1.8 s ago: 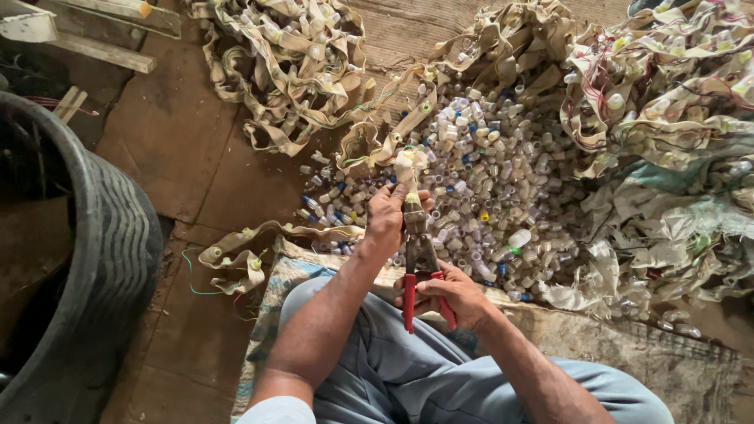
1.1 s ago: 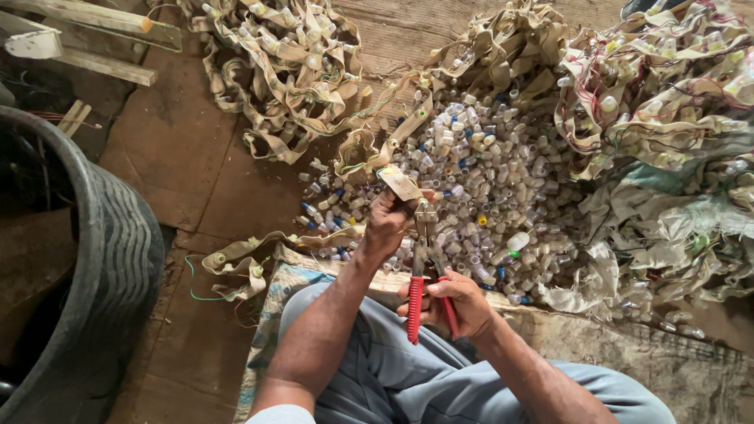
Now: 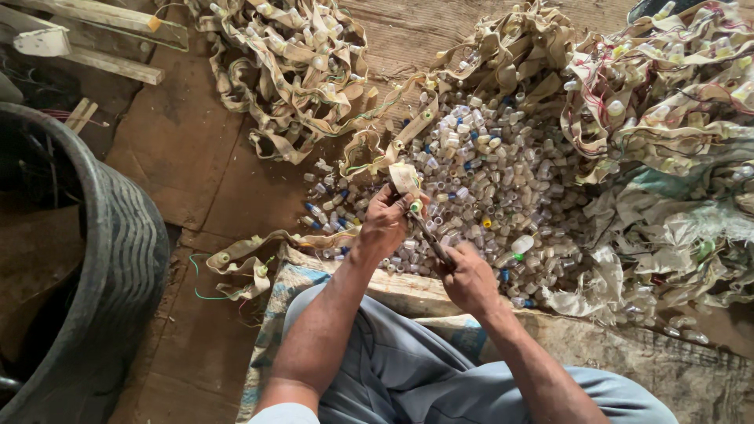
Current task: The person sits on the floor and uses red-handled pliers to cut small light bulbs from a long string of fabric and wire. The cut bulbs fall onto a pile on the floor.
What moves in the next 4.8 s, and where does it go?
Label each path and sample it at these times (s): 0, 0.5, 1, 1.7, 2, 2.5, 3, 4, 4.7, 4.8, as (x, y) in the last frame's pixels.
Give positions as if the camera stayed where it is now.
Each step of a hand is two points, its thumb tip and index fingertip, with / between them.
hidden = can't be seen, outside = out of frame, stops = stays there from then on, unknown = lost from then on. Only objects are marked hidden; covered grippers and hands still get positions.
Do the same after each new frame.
red-handled pliers: (438, 250) (424, 260) (427, 258) (439, 247) (438, 252) (433, 247) (431, 253) (438, 245) stops
beige fabric light string with wires: (405, 181) (407, 180) (407, 180) (404, 178) (420, 186) (416, 183) (414, 180) (402, 168) (408, 172) (408, 172)
left hand: (409, 194)/(414, 185) (409, 192)/(414, 187) (413, 195)/(418, 188) (413, 192)/(416, 184) (414, 199)/(428, 198) (410, 184)/(423, 186) (406, 176)/(414, 191) (404, 187)/(409, 182) (410, 198)/(416, 190) (412, 196)/(417, 190)
right hand: (435, 263)/(436, 249) (423, 277)/(418, 280) (423, 270)/(416, 269) (433, 252)/(441, 250) (424, 261)/(427, 266) (421, 254)/(428, 263) (420, 268)/(428, 285) (439, 258)/(428, 255) (443, 259)/(443, 234) (443, 259)/(444, 235)

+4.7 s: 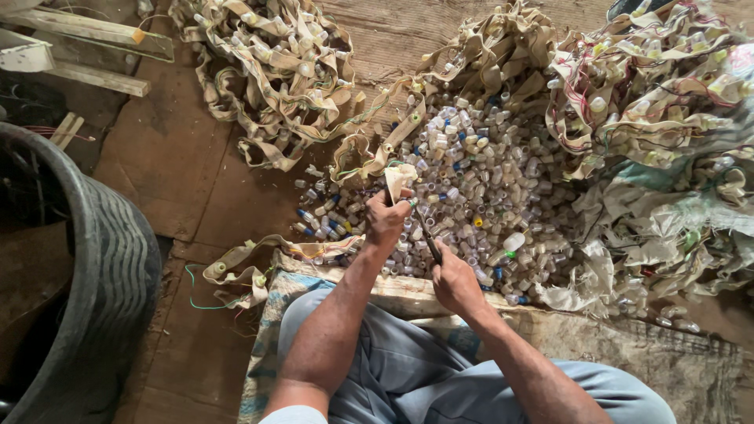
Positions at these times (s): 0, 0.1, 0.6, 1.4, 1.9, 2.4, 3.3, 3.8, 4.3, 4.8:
beige fabric light string with wires: (399, 179) (400, 179) (410, 184) (397, 175) (403, 184) (399, 185) (408, 184) (410, 187) stops
left hand: (402, 205)/(408, 197) (404, 203)/(409, 196) (412, 208)/(417, 200) (405, 200)/(408, 189) (393, 186)/(405, 212) (393, 194)/(390, 198) (396, 204)/(405, 181) (406, 213)/(420, 190) (393, 217)/(417, 199) (401, 222)/(422, 192)
right hand: (437, 264)/(436, 240) (437, 264)/(437, 240) (447, 268)/(448, 236) (443, 243)/(433, 253) (433, 254)/(435, 263) (433, 257)/(427, 252) (447, 283)/(433, 256) (453, 276)/(447, 239) (461, 266)/(461, 231) (446, 250)/(453, 240)

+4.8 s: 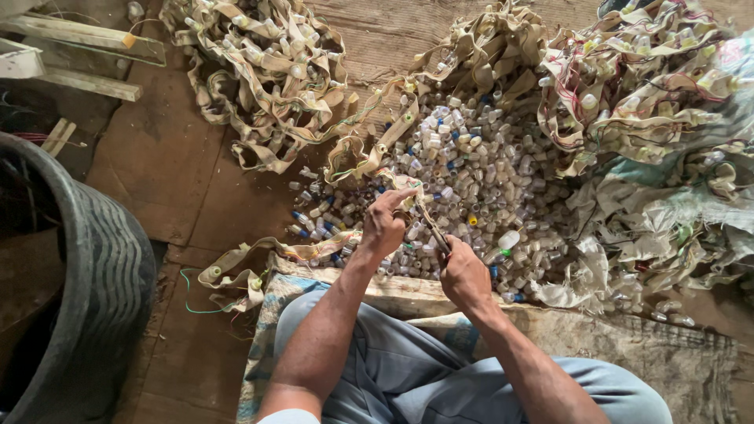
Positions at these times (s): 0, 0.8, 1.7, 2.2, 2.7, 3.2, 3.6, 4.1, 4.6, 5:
red-handled pliers: (441, 240) (434, 248) (435, 241) (431, 240) (428, 240) (428, 240) (429, 240) (435, 236) (438, 237) (454, 231)
beige fabric light string with wires: (406, 186) (397, 197) (402, 191) (401, 191) (398, 189) (397, 189) (405, 188) (408, 189) (398, 191) (426, 223)
left hand: (394, 221)/(415, 189) (398, 209)/(397, 192) (408, 201)/(404, 196) (404, 198)/(399, 197) (399, 194)/(397, 195) (398, 192)/(393, 191) (408, 199)/(403, 196) (408, 202)/(405, 200) (393, 203)/(393, 202) (418, 252)/(424, 248)
right hand: (440, 248)/(447, 237) (426, 257)/(427, 262) (437, 259)/(433, 240) (431, 262)/(426, 262) (431, 258)/(426, 250) (435, 270)/(423, 262) (438, 268)/(427, 236) (428, 253)/(429, 253) (426, 248)/(425, 252) (446, 237)/(434, 239)

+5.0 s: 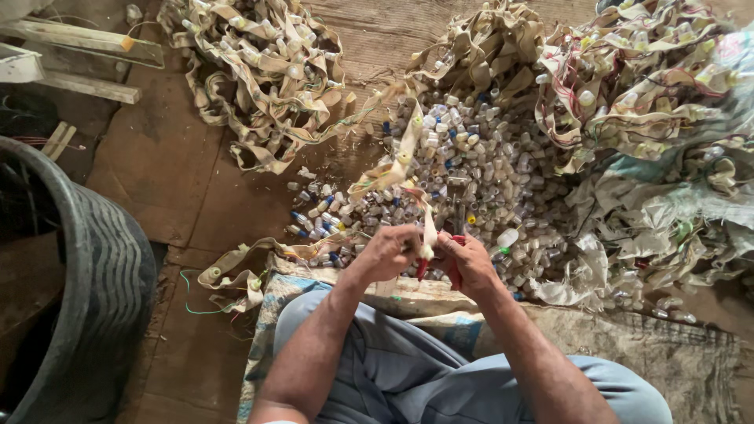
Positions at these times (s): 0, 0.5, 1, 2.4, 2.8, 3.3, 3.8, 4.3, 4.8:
red-handled pliers: (452, 230) (454, 222) (445, 224) (440, 235) (446, 234) (447, 235) (435, 243) (412, 268) (415, 262)
beige fabric light string with wires: (424, 221) (412, 210) (392, 177) (398, 192) (398, 190) (405, 212) (395, 195) (400, 189) (412, 189)
left hand: (416, 250)/(423, 247) (415, 217)/(411, 237) (389, 184)/(399, 196) (402, 196)/(404, 213) (391, 205)/(398, 203) (402, 248)/(415, 240) (398, 201)/(410, 209) (399, 196)/(412, 199) (409, 205)/(426, 203)
right hand: (444, 236)/(432, 238) (434, 245)/(442, 228) (440, 238)/(436, 233) (427, 241)/(432, 241) (437, 238)/(442, 253) (444, 237)/(429, 231) (428, 244)/(422, 248) (408, 277)/(403, 291) (410, 262)/(408, 281)

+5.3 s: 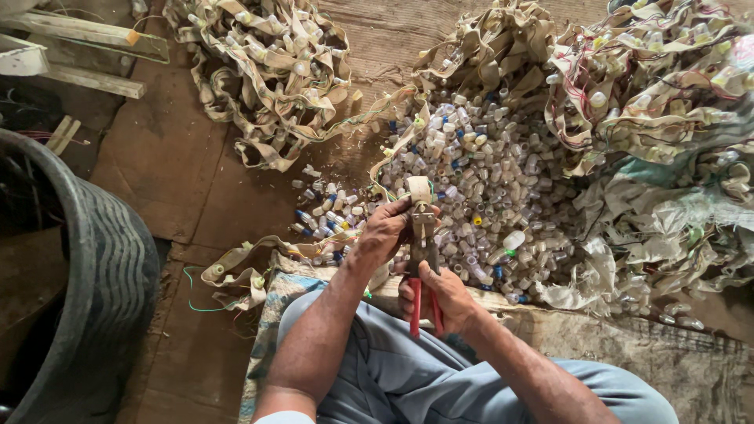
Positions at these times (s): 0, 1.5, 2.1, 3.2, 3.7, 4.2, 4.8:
red-handled pliers: (423, 266) (427, 267) (430, 262) (455, 239) (420, 248) (422, 250) (431, 246)
beige fabric light string with wires: (418, 190) (410, 186) (386, 181) (384, 179) (386, 179) (393, 178) (398, 180)
left hand: (417, 208)/(431, 203) (407, 202)/(417, 195) (394, 191)/(395, 192) (391, 188)/(390, 192) (401, 192)/(396, 191) (404, 198)/(401, 196) (406, 200)/(402, 201)
right hand: (425, 262)/(396, 269) (424, 269)/(408, 275) (422, 265)/(413, 268) (443, 268)/(442, 257) (424, 283)/(415, 265) (426, 283)/(419, 265) (424, 269)/(440, 258)

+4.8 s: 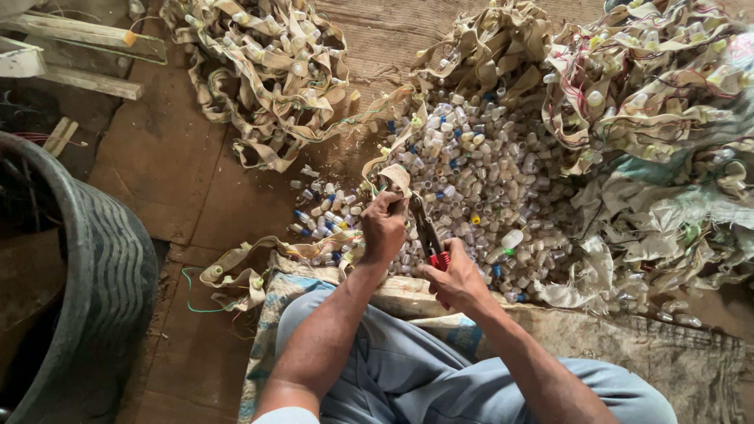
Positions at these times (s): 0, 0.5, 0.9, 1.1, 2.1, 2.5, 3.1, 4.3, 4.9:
red-handled pliers: (430, 245) (441, 239) (440, 235) (451, 230) (460, 243) (430, 264) (420, 269) stops
beige fabric light string with wires: (396, 179) (392, 190) (393, 202) (407, 215) (402, 214) (407, 208) (411, 197) stops
left hand: (404, 199)/(401, 200) (390, 202)/(393, 193) (391, 231)/(402, 217) (397, 246)/(419, 219) (408, 223)/(397, 218) (407, 216)/(409, 193) (404, 219)/(410, 198) (408, 213)/(410, 200) (410, 217)/(405, 204)
right hand: (423, 267)/(439, 256) (433, 250)/(423, 252) (434, 247)/(430, 248) (442, 238)/(435, 235) (447, 263)/(443, 248) (424, 285)/(421, 278) (426, 294)/(407, 280) stops

